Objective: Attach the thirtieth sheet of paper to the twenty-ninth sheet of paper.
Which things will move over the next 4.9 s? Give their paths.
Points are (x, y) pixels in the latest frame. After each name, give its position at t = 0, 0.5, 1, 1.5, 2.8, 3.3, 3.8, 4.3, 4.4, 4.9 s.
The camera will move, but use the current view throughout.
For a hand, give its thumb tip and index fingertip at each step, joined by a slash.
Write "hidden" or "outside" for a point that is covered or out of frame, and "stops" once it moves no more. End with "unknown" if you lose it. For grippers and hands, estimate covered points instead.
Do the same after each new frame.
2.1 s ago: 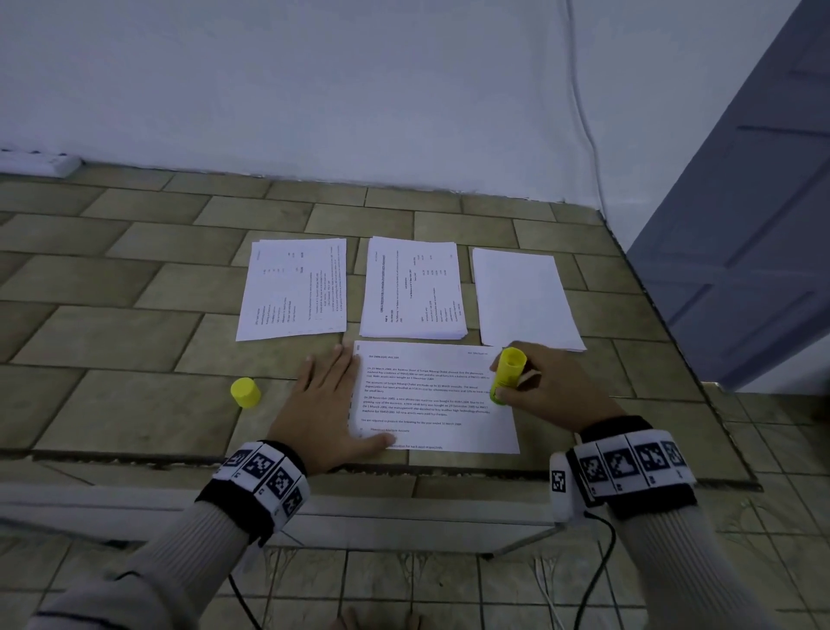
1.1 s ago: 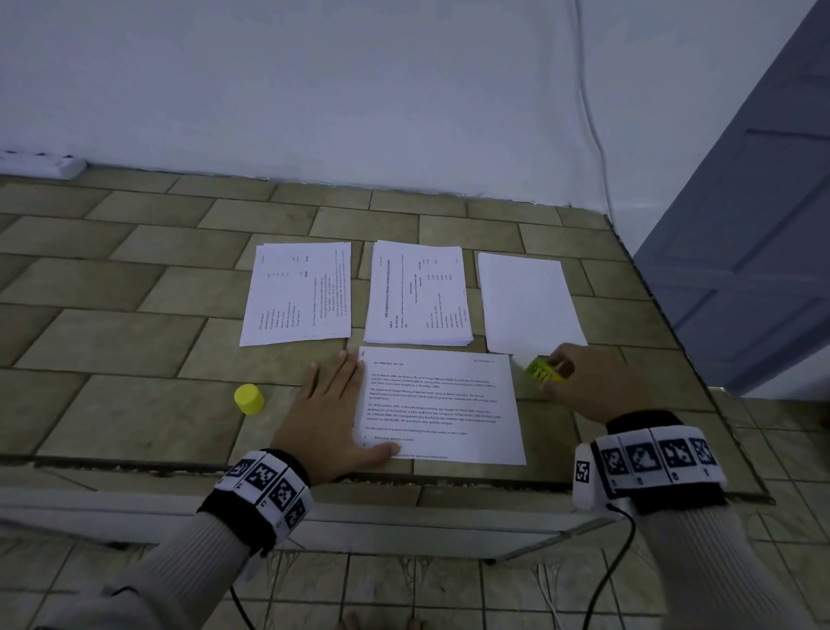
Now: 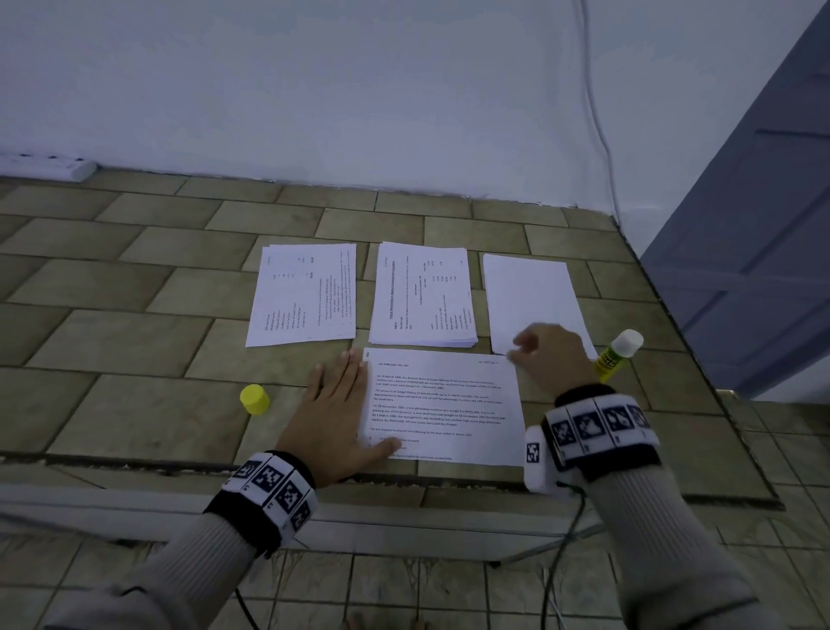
blank white sheet: (534, 303) (531, 298) (507, 270) (426, 366) (439, 398) (442, 400) (441, 401) (441, 402) (441, 403) (436, 410)
left hand: (401, 438)/(363, 360) (400, 436)/(363, 362) (381, 380)/(361, 337) (362, 351)/(359, 324) (374, 405)/(383, 394) (376, 410)/(382, 396) (375, 411)/(380, 397) (375, 413)/(379, 398) (374, 413)/(380, 399) (399, 397)/(378, 354)
right hand: (509, 349)/(517, 343) (507, 343)/(529, 334) (505, 303)/(515, 287) (481, 404)/(476, 372) (506, 419)/(499, 391) (511, 423)/(503, 394) (512, 421)/(504, 393) (511, 421)/(503, 393) (511, 420)/(502, 393) (492, 405)/(492, 379)

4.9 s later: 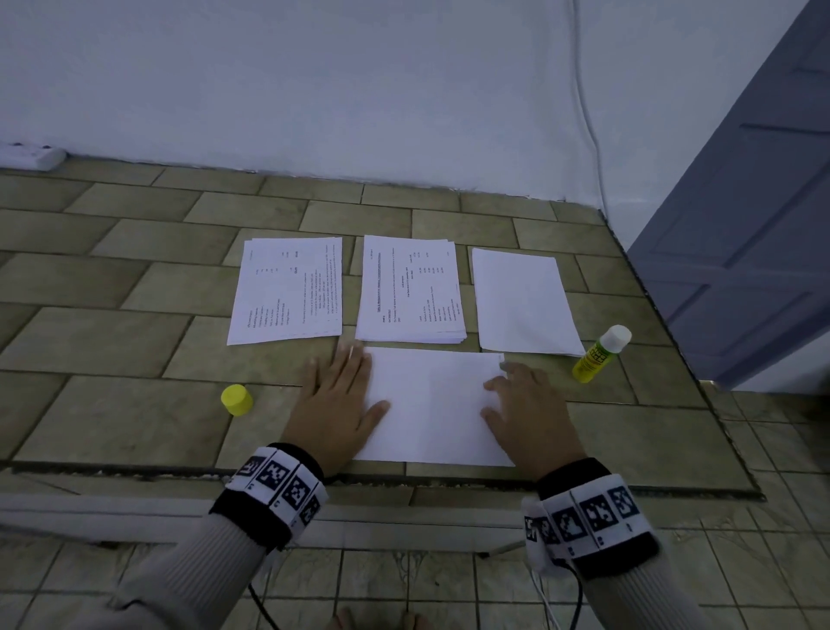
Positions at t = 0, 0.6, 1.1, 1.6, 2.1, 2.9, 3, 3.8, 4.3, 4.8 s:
blank white sheet: (428, 405) (428, 405) (428, 405) (428, 405) (428, 405) (432, 410) (432, 408) (414, 290) stops
left hand: (386, 396)/(365, 351) (380, 399)/(356, 374) (382, 400)/(361, 360) (381, 400)/(362, 359) (385, 404)/(362, 359) (393, 410)/(356, 359) (393, 413)/(356, 355) (392, 412)/(351, 351) stops
right hand: (481, 402)/(481, 376) (390, 408)/(405, 362) (459, 392)/(482, 351) (448, 399)/(461, 356) (486, 380)/(485, 353) (482, 359)/(468, 349) (485, 355)/(470, 345) (467, 305)/(463, 291) (451, 314)/(457, 298) (448, 325)/(451, 306)

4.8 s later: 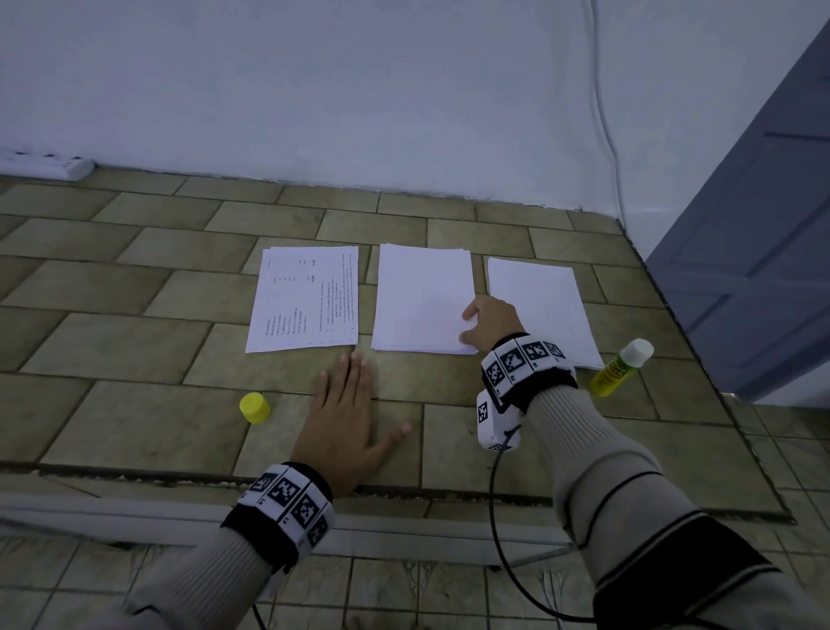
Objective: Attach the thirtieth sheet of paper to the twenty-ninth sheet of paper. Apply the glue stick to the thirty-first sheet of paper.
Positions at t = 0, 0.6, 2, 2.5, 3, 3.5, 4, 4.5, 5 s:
yellow glue stick: (619, 369) hidden (610, 364) (606, 365) (542, 359) (434, 355) (372, 342) (451, 348) (522, 344)
sheet printed with figures and text: (305, 297) (305, 297) (391, 270) (438, 410) (443, 411) (443, 437) stops
left hand: (408, 422)/(365, 360) (393, 349)/(380, 318) (379, 307)/(375, 287) (399, 477)/(419, 437) (408, 437)/(374, 378) (392, 446)/(374, 383) (391, 446)/(375, 383) (389, 446)/(373, 384) (395, 466)/(372, 383)
right hand: (464, 335)/(466, 315) (557, 293)/(570, 271) (601, 364)/(622, 356) (594, 373)/(617, 355) (533, 359)/(545, 334) (419, 365)/(436, 340) (368, 356)/(375, 337) (445, 363)/(452, 348) (510, 356)/(524, 334)

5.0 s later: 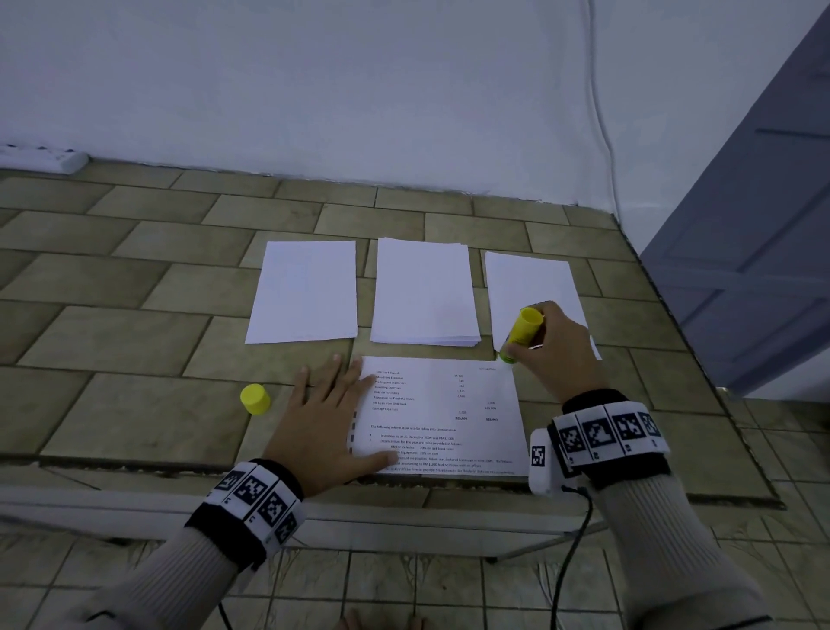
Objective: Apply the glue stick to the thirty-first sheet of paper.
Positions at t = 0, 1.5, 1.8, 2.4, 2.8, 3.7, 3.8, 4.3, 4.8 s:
yellow glue stick: (520, 335) (526, 376) (413, 411) (409, 422) (509, 432) (373, 425) (366, 428) (379, 351) (421, 383)
right hand: (508, 347)/(522, 326) (511, 385)/(522, 382) (398, 430)/(406, 415) (394, 442)/(401, 418) (494, 446)/(498, 435) (363, 448)/(363, 414) (358, 450)/(359, 418) (372, 373)/(378, 352) (411, 405)/(419, 385)

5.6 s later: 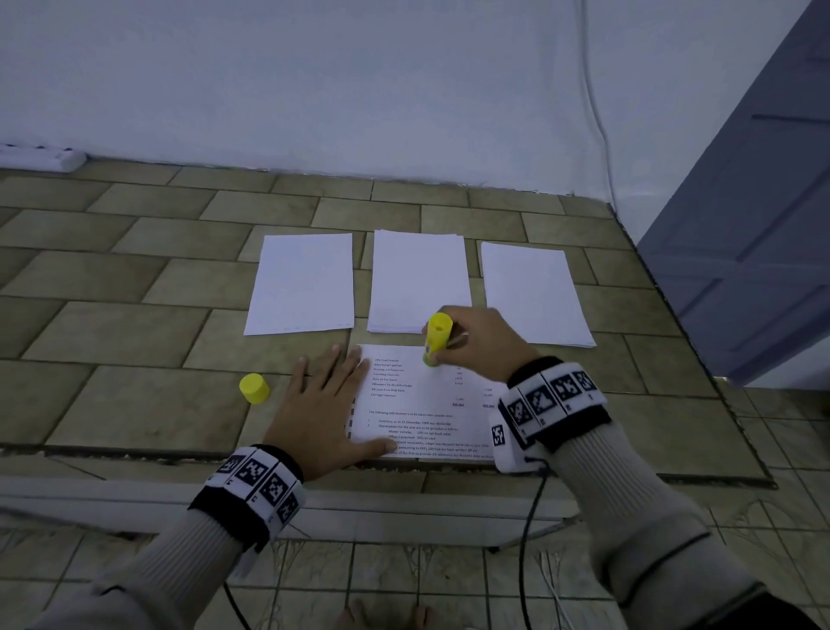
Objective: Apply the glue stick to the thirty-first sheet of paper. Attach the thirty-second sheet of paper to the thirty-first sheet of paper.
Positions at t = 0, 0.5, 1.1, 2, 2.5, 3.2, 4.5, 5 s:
yellow glue stick: (437, 338) (468, 368) (526, 407) (533, 356) (605, 337) stops
blank white sheet: (533, 294) (533, 294) (533, 294) (533, 294) (533, 294) (533, 294) (422, 342) (432, 356)
left hand: (395, 442)/(366, 358) (395, 442)/(366, 359) (394, 443)/(365, 358) (395, 443)/(365, 357) (393, 438)/(364, 360) (387, 425)/(360, 358) (330, 284)/(346, 289) (355, 368)/(372, 344)
right hand: (433, 361)/(437, 348) (461, 389)/(466, 380) (515, 426)/(508, 405) (535, 363)/(541, 343) (588, 345)/(612, 335) (518, 343)/(521, 342) (478, 381)/(471, 347) (497, 400)/(503, 324)

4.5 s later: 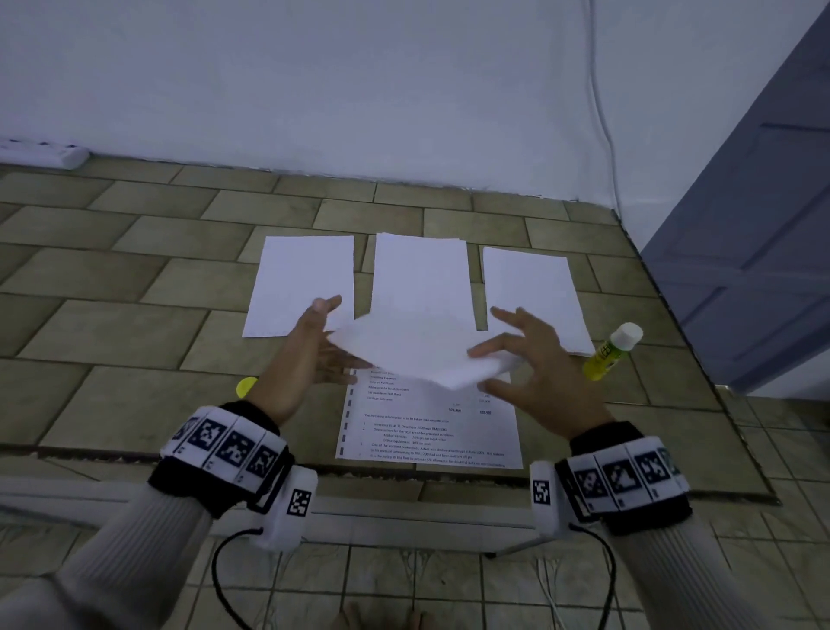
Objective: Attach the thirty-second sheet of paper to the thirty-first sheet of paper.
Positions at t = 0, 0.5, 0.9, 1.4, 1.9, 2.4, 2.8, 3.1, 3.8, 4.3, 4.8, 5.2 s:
blank white sheet: (421, 349) (432, 364) (433, 392) (428, 402) (429, 404) stops
left hand: (329, 289)/(346, 294) (354, 374)/(371, 350) (361, 382)/(369, 362) (357, 405)/(362, 388) (359, 409)/(362, 392) (361, 412)/(363, 394) (360, 415)/(362, 396) (373, 402)/(356, 375) (390, 394)/(364, 365) (387, 390)/(365, 354) stops
right hand: (478, 390)/(472, 355) (497, 409)/(504, 332) (507, 403)/(503, 381) (498, 418)/(497, 390) (503, 424)/(498, 394) (501, 424)/(498, 396) (500, 423)/(496, 394) (501, 422)/(496, 395) (390, 400)/(408, 354) (412, 395)/(441, 353) (478, 397)/(491, 360) (501, 390)/(492, 361)

